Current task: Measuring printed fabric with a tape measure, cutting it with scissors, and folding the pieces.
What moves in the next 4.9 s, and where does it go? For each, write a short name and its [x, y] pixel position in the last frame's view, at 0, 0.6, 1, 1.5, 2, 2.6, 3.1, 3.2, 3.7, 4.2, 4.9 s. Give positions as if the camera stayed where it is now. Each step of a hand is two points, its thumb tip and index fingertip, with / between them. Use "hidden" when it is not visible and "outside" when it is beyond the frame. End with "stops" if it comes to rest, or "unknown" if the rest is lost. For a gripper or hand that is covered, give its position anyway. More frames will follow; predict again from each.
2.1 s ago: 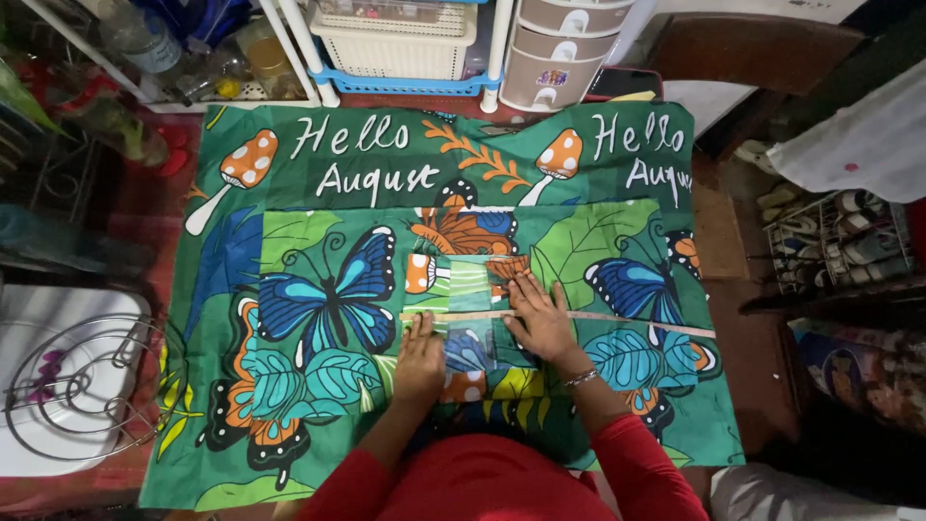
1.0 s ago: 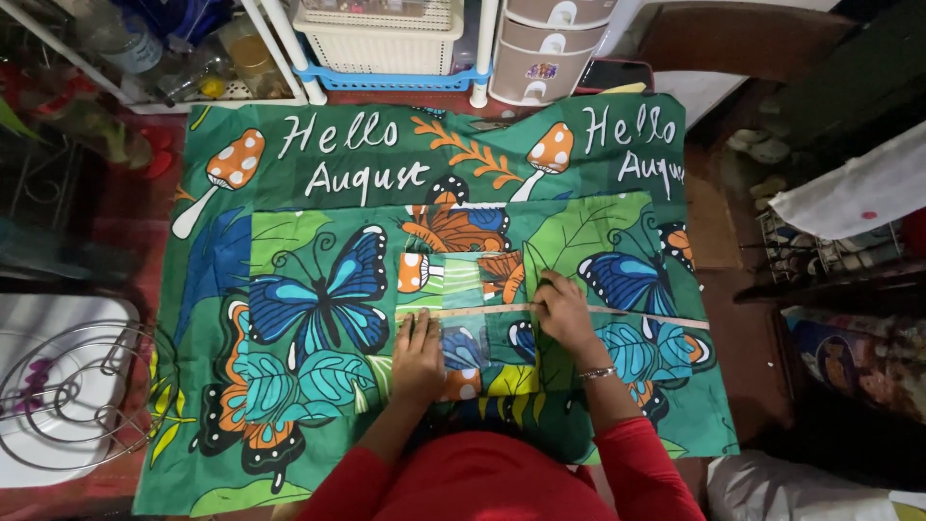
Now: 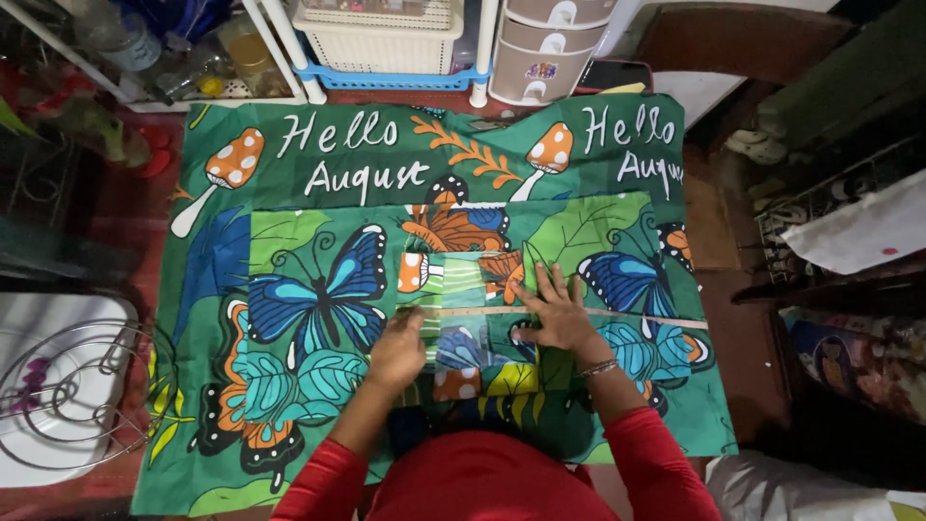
pale pink tape measure: [518, 310] [518, 310] [518, 310] [537, 309] [556, 310] [556, 310] [556, 310] [556, 310] [556, 310] [546, 313] [541, 307]
left hand: [419, 346]/[422, 315] [426, 343]/[429, 313] [431, 347]/[430, 311] [436, 345]/[428, 311] [431, 321]/[429, 312] [440, 316]/[430, 280] [441, 313]/[425, 278] [440, 312]/[424, 278] [439, 310]/[421, 278] [432, 308]/[421, 281] [411, 315]/[385, 308]
right hand: [508, 337]/[509, 281] [515, 338]/[516, 282] [514, 339]/[516, 282] [539, 322]/[546, 299] [477, 320]/[482, 279] [467, 317]/[482, 273] [467, 316]/[483, 271] [468, 317]/[484, 272] [478, 311]/[498, 268] [556, 313]/[558, 304] [547, 304]/[550, 302]

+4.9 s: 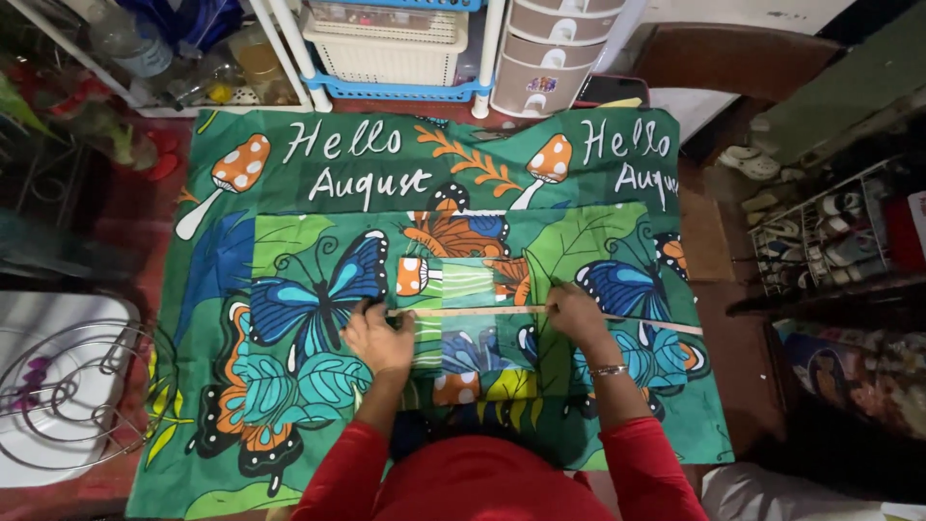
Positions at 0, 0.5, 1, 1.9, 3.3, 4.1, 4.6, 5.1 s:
pale pink tape measure: [538, 308] [541, 307] [542, 308] [559, 307] [529, 320] [435, 255] [449, 304] [460, 213]
left hand: [411, 315]/[385, 307] [414, 317]/[389, 313] [414, 317]/[391, 312] [443, 308]/[427, 274] [438, 319]/[440, 292] [202, 252]/[211, 260] [141, 206]/[165, 218] [320, 254]/[309, 233]
right hand: [544, 306]/[547, 304] [547, 306]/[550, 303] [545, 307]/[547, 302] [482, 303]/[496, 266] [531, 319]/[534, 306] [644, 294]/[643, 301] [708, 120]/[697, 126] [554, 245]/[551, 211]

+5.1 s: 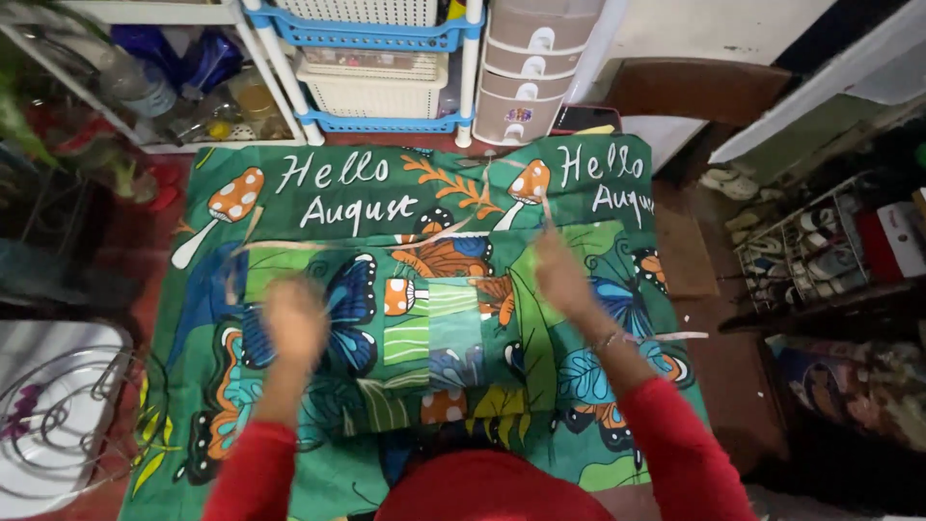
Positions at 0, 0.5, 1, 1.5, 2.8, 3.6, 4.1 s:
small folded printed fabric piece: [450, 331] [450, 331] [450, 331] [447, 332] [463, 355] [459, 345] [457, 339]
left hand: [311, 280]/[300, 259] [449, 359]/[447, 317] [378, 376]/[395, 354] [381, 363]/[403, 344] [406, 335]/[395, 331] [451, 357]/[440, 318] [435, 354]/[417, 317]
right hand: [534, 263]/[530, 231] [454, 348]/[464, 305] [515, 370]/[499, 345] [515, 363]/[488, 342] [516, 329]/[524, 325] [472, 346]/[477, 309] [471, 346]/[478, 307]

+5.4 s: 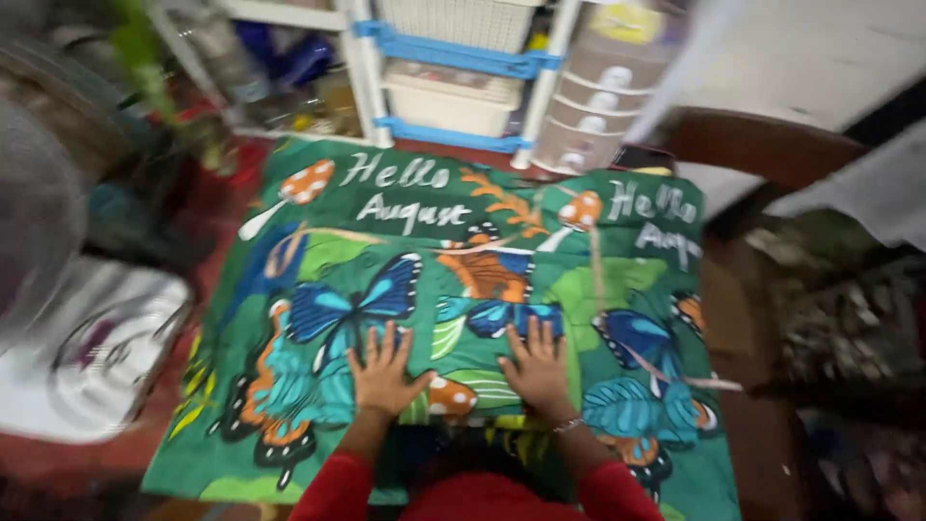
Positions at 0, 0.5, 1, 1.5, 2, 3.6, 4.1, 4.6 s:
right hand: [499, 358]/[508, 323] [502, 356]/[510, 322] [503, 356]/[512, 323] [508, 355]/[515, 321] [516, 371]/[521, 337] unknown

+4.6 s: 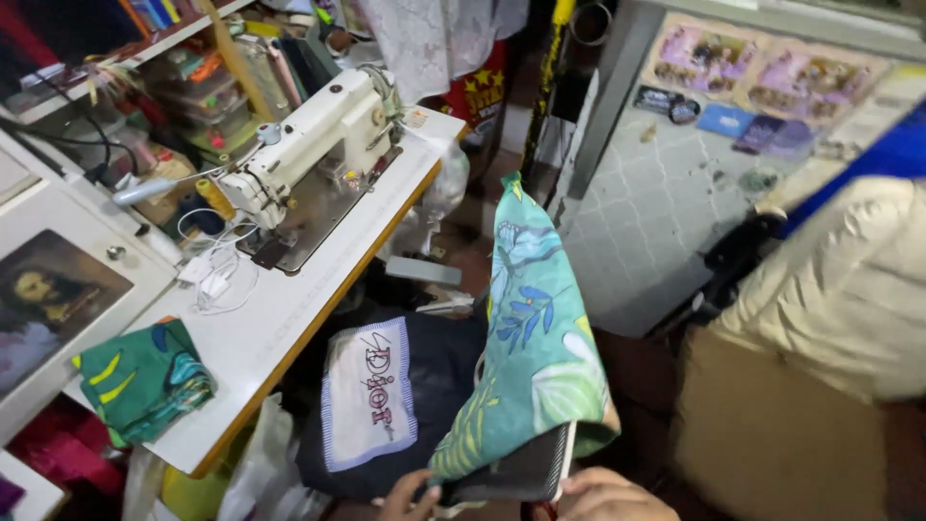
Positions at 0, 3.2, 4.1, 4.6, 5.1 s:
small round container of pins: hidden [347, 160] [333, 230] outside outside
left hand: [439, 486]/[438, 465] [513, 444]/[478, 475] [592, 364]/[569, 372] outside outside
right hand: outside [363, 169]/[358, 170] [372, 217]/[353, 224] outside outside

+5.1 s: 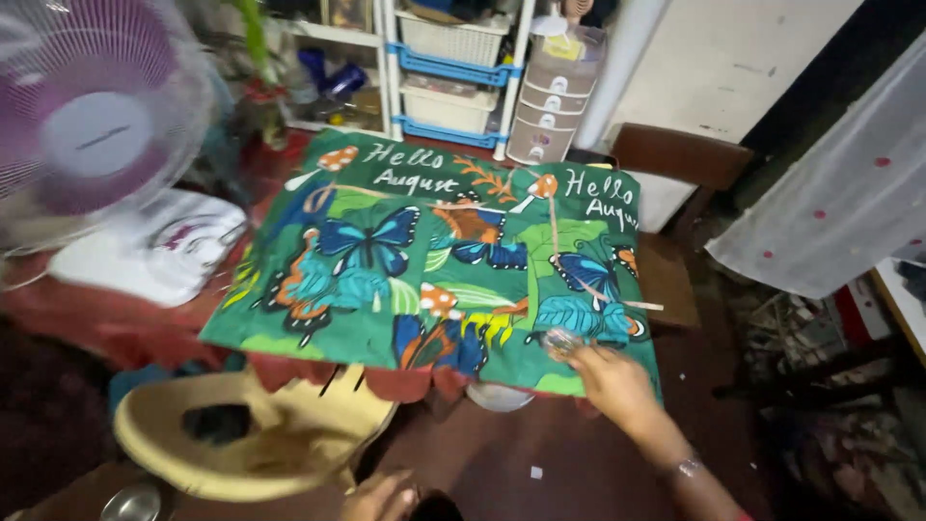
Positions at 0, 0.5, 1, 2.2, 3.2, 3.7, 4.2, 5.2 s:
pale pink tape measure: [470, 207] [470, 207] [470, 207] [470, 207] [476, 169] stops
small round container of pins: [561, 344] [543, 274] [544, 272] [541, 274] [546, 275] [545, 271] [546, 281] [545, 279]
left hand: [411, 489]/[413, 466] [433, 314]/[438, 297] [471, 292]/[478, 269] [470, 274]/[470, 255] [412, 175]/[396, 157] [443, 270]/[434, 249] [444, 279]/[440, 257] [454, 296]/[451, 266]
right hand: [576, 364]/[574, 358] [550, 281]/[549, 278] [550, 272]/[549, 269] [543, 268]/[545, 268] [541, 273]/[550, 274] [546, 267]/[550, 265] [547, 277]/[553, 277] [542, 286]/[543, 282]

